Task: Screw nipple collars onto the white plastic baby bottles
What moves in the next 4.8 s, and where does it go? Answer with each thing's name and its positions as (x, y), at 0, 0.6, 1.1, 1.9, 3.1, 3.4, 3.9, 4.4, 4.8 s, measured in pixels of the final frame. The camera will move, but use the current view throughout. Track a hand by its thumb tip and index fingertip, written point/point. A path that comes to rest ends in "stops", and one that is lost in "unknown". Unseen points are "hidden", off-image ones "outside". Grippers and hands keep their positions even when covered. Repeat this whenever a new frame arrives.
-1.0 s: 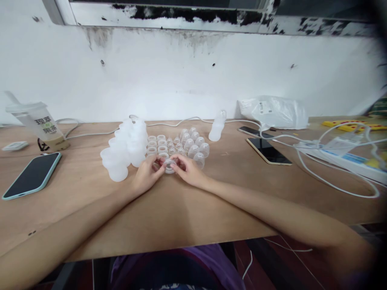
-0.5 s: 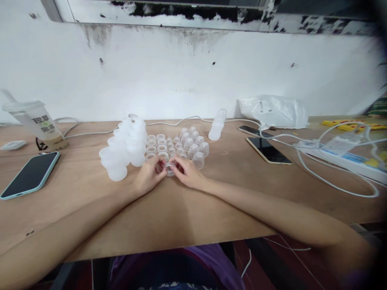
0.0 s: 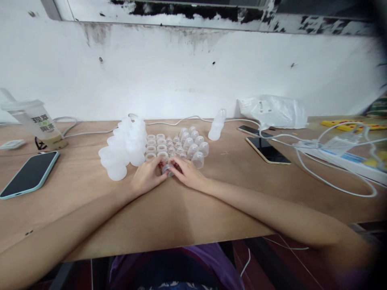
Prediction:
left hand: (166, 172)/(165, 167) (167, 175)/(164, 170) (167, 174)/(165, 170) (166, 173)/(165, 169) (165, 172)/(165, 169) (167, 168)/(164, 169) (166, 170)/(164, 170) (168, 170)/(166, 167) (125, 165)/(97, 144)
right hand: (171, 168)/(168, 167) (171, 174)/(170, 168) (172, 173)/(170, 168) (173, 172)/(170, 168) (172, 169)/(169, 166) (172, 169)/(167, 166) (172, 168)/(169, 168) (174, 169)/(168, 164) (172, 166)/(168, 158)

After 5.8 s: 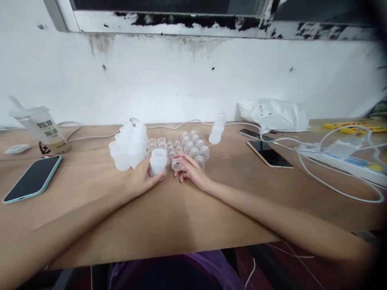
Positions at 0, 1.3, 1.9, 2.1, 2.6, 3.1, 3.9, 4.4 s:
white plastic baby bottle: (158, 163) (164, 165) (163, 170) stops
clear collar with nipple: (178, 164) (183, 154) (182, 160) (183, 162) stops
left hand: (164, 173)/(158, 162) (168, 173)/(165, 158) (166, 175)/(166, 165) (167, 178)/(166, 162) stops
right hand: (178, 158)/(175, 158) (182, 159)/(185, 149) (180, 169)/(179, 155) (179, 166)/(178, 157) (179, 169)/(177, 161) (179, 169)/(177, 163) (180, 169)/(180, 160) (180, 173)/(178, 163)

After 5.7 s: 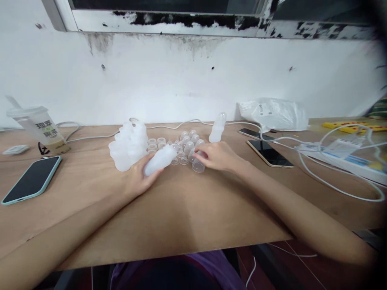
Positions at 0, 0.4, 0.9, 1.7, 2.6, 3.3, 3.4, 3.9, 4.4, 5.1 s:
white plastic baby bottle: (159, 161) (160, 161) (160, 161) (163, 164) (166, 172) (162, 178) (165, 174) (197, 148) (223, 140) hidden
clear collar with nipple: (174, 149) (174, 149) (174, 150) (178, 154) (182, 166) (183, 168) (184, 160) (219, 127) (229, 127) hidden
clear dome bottle cap: (198, 164) (180, 180) (187, 156) (189, 155) (189, 164) (189, 166) (191, 157) (224, 121) (232, 123) hidden
left hand: (162, 169)/(158, 154) (162, 170)/(158, 154) (162, 169)/(157, 155) (164, 173)/(161, 156) (168, 180)/(167, 163) (166, 168)/(171, 178) (167, 168)/(173, 176) (176, 183)/(176, 168) stops
right hand: (196, 154)/(197, 154) (179, 186)/(173, 176) (192, 153)/(191, 150) (192, 153)/(191, 149) (181, 172)/(180, 159) (181, 176)/(180, 161) (180, 172)/(184, 149) (195, 152)/(195, 139) (215, 143)/(227, 132) unknown

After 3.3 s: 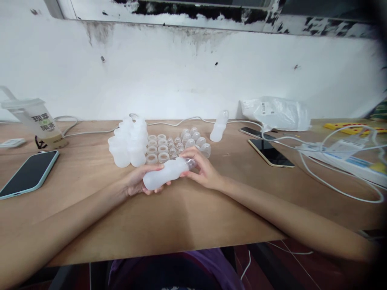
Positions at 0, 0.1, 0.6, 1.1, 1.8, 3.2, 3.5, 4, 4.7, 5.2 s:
white plastic baby bottle: (162, 175) (165, 171) (198, 145) (224, 138) hidden (225, 135) stops
clear collar with nipple: (183, 165) (185, 157) (222, 124) (231, 125) hidden (232, 122) stops
clear dome bottle cap: (190, 164) (192, 154) (228, 117) (234, 121) hidden (234, 118) stops
translucent screw collar ring: (164, 157) (164, 157) (164, 157) (164, 157) (164, 157) (164, 157) (164, 157) (164, 157) (164, 158) (164, 165)
left hand: (166, 165)/(171, 176) (167, 165)/(172, 174) (176, 180)/(176, 165) (174, 179)/(175, 166) (175, 181)/(176, 167) (170, 190)/(178, 171) (169, 190)/(177, 171) (164, 174)/(165, 175) (160, 174)/(169, 165) (160, 172)/(168, 161)
right hand: (181, 173)/(180, 158) (180, 170)/(185, 146) (196, 149)/(196, 136) (216, 141)/(228, 130) unknown

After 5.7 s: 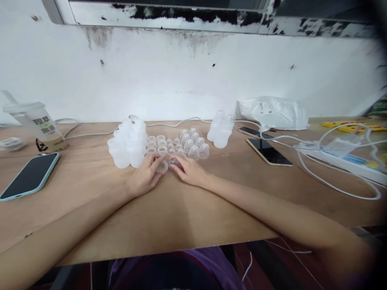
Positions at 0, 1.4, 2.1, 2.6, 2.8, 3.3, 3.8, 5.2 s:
clear silicone nipple: (172, 162) (174, 153) (168, 162) (169, 165) (168, 164) (167, 167) (167, 163) (167, 169)
left hand: (164, 172)/(167, 158) (164, 173)/(163, 161) (168, 171)/(165, 160) (168, 172)/(169, 162) (167, 171)/(166, 161) (164, 171)/(163, 167) (164, 169)/(163, 164) (164, 170)/(164, 168)
right hand: (173, 167)/(169, 162) (176, 160)/(173, 151) (171, 168)/(169, 169) (171, 168)/(165, 157) (170, 168)/(165, 161) (170, 171)/(165, 165) (170, 167)/(164, 161) (171, 169)/(165, 168)

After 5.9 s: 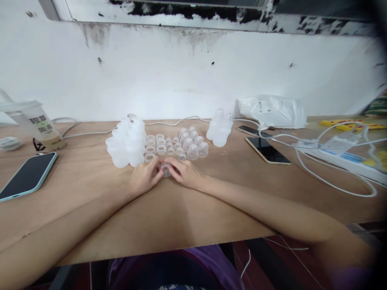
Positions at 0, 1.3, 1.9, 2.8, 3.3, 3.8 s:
translucent screw collar ring: (166, 170) (165, 166) (170, 159) (174, 156) (175, 157) (180, 150)
clear silicone nipple: (166, 168) (165, 164) (170, 157) (174, 153) (176, 153) (182, 148)
white plastic baby bottle: (135, 153) (135, 153) (137, 152) (143, 159) (154, 162) (160, 161)
left hand: (161, 170)/(161, 166) (164, 171)/(161, 166) (146, 153)/(139, 138) (153, 162)/(147, 147) (159, 169)/(154, 152) (162, 171)/(157, 152)
right hand: (169, 169)/(163, 165) (172, 168)/(161, 162) (167, 166)/(164, 152) (173, 158)/(172, 143) (172, 161)/(172, 153) (177, 153)/(181, 149)

